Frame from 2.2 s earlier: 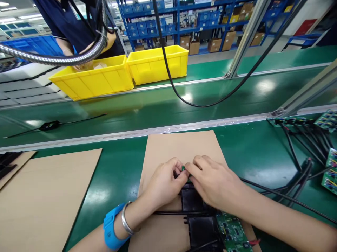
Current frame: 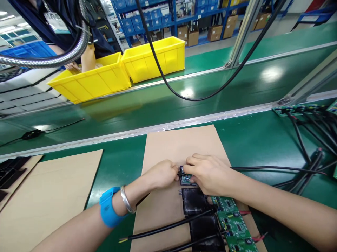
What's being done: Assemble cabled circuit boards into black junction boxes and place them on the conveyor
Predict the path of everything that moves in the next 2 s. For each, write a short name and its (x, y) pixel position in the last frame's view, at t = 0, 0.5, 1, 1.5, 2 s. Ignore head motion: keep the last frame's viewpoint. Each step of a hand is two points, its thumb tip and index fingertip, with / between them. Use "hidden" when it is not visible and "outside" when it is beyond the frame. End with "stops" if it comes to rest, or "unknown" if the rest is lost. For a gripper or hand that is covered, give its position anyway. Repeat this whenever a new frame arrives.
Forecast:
right hand: (193, 176)/(189, 175) (194, 176)/(190, 176) (185, 175)/(187, 177) (185, 175)/(188, 181) (191, 179)/(189, 175)

